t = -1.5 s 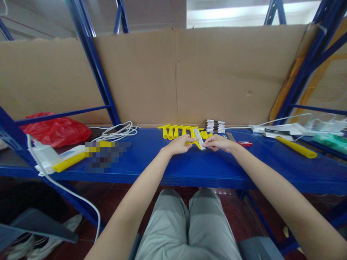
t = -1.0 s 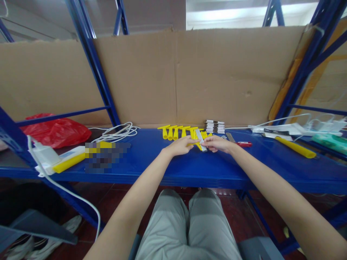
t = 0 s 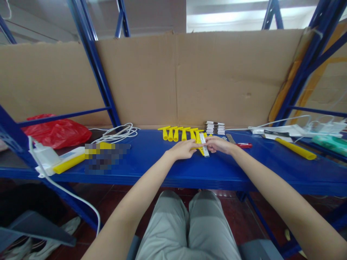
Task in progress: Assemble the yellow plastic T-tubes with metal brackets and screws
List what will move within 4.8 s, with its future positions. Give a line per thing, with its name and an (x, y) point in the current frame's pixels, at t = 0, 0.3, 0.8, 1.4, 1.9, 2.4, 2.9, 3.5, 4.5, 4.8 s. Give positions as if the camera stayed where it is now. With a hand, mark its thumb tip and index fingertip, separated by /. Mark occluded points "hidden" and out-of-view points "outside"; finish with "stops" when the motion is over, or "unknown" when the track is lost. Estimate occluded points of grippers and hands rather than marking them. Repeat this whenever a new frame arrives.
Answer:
flat metal blade strip: (204, 144) (205, 146) (205, 142) (200, 139) (200, 140) (202, 142) (202, 141) (202, 140) (205, 144) (203, 144)
left hand: (195, 150)/(204, 145) (196, 151)/(205, 147) (194, 146)/(204, 142) (192, 143)/(199, 139) (192, 145)/(199, 141) (193, 145)/(200, 141) (193, 145)/(201, 141) (193, 145)/(200, 140) (196, 147)/(203, 145) (195, 146)/(202, 145)
right hand: (203, 145)/(205, 143) (199, 138)/(204, 142) (200, 132)/(205, 138) (201, 145)/(205, 147) (202, 148)/(206, 150) (203, 149)/(207, 150) (200, 147)/(203, 149) (199, 145)/(204, 148) (200, 137)/(206, 141) (200, 136)/(204, 141)

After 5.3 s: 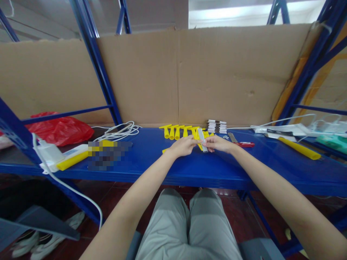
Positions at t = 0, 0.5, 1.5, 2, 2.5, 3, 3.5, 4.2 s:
yellow plastic clamp plate: hidden hidden (212, 136) (212, 136) (215, 134) (213, 130) (201, 142) (199, 142)
left hand: (195, 144)/(202, 142) (194, 144)/(201, 141) (193, 146)/(201, 142) (194, 146)/(201, 142) (194, 146)/(201, 142) (192, 148)/(198, 143) (192, 147)/(197, 144) (191, 147)/(195, 147)
right hand: (201, 145)/(206, 148) (199, 144)/(207, 148) (212, 139)/(215, 140) (214, 139)/(214, 136) (218, 136)/(219, 137) (213, 124)/(212, 127) (200, 139)/(197, 135) (197, 138)/(192, 136)

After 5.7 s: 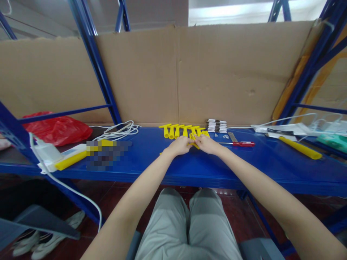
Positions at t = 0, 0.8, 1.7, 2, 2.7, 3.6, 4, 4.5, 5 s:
right hand: (195, 140)/(193, 140) (196, 140)/(193, 140) (198, 139)/(193, 133) (200, 138)/(194, 133) (200, 136)/(194, 131) (201, 138)/(200, 133) (199, 137)/(203, 139) (198, 138)/(203, 140) (197, 140)/(200, 142)

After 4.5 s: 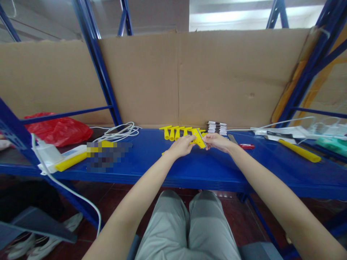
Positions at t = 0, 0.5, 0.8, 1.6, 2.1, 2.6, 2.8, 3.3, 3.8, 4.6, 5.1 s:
flat metal blade strip: hidden hidden (201, 136) (205, 143) (205, 143) (204, 142) (204, 142) (204, 143) stops
right hand: (199, 140)/(203, 142) (198, 142)/(200, 144) (197, 143)/(198, 146) (199, 139)/(203, 142) (201, 140)/(204, 142) (203, 148)/(207, 149) (202, 147)/(206, 148) (213, 139)/(212, 142) (222, 139)/(215, 138) (229, 138)/(225, 139) (228, 140)/(227, 140)

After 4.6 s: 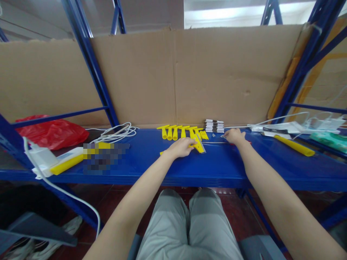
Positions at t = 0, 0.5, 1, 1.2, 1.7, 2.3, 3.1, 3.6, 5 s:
yellow plastic T-shaped handle: (195, 145) (195, 145) (194, 145) (194, 145) (194, 145) (195, 145) (193, 142) (179, 134) (182, 148)
flat metal blade strip: (202, 144) (202, 143) (202, 143) (202, 143) (202, 143) (202, 142) (202, 139) hidden (191, 131)
yellow plastic clamp plate: (199, 144) (199, 144) (199, 143) (200, 143) (199, 143) (200, 143) (198, 140) (185, 127) (190, 134)
left hand: (193, 147)/(197, 144) (194, 147)/(197, 145) (193, 147)/(197, 145) (193, 147)/(197, 145) (194, 147)/(197, 145) (194, 147)/(197, 145) (192, 144)/(196, 140) (189, 129)/(186, 126) (189, 138)/(191, 135)
right hand: (226, 136)/(223, 137) (226, 138)/(224, 138) (226, 137)/(226, 134) (226, 137)/(226, 134) (227, 137)/(226, 134) (226, 138)/(226, 135) (223, 136)/(224, 133) (211, 132)/(209, 134) (198, 139)/(199, 139)

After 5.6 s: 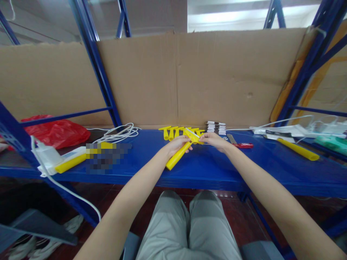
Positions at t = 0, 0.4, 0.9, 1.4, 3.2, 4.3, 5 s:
yellow plastic clamp plate: (192, 136) (192, 135) (191, 136) (190, 138) (184, 136) stops
red-handled screwdriver: (235, 145) (235, 145) (235, 145) (235, 145) (235, 138) (225, 136) (224, 134)
left hand: (192, 140)/(192, 138) (191, 140)/(191, 138) (192, 141)/(193, 139) (193, 143)/(194, 141) (187, 140)/(186, 136) stops
right hand: (200, 141)/(200, 142) (199, 141)/(201, 140) (197, 142)/(201, 138) (196, 143)/(198, 138) (229, 138)/(233, 139) (222, 139)/(225, 139) (223, 135)/(224, 135)

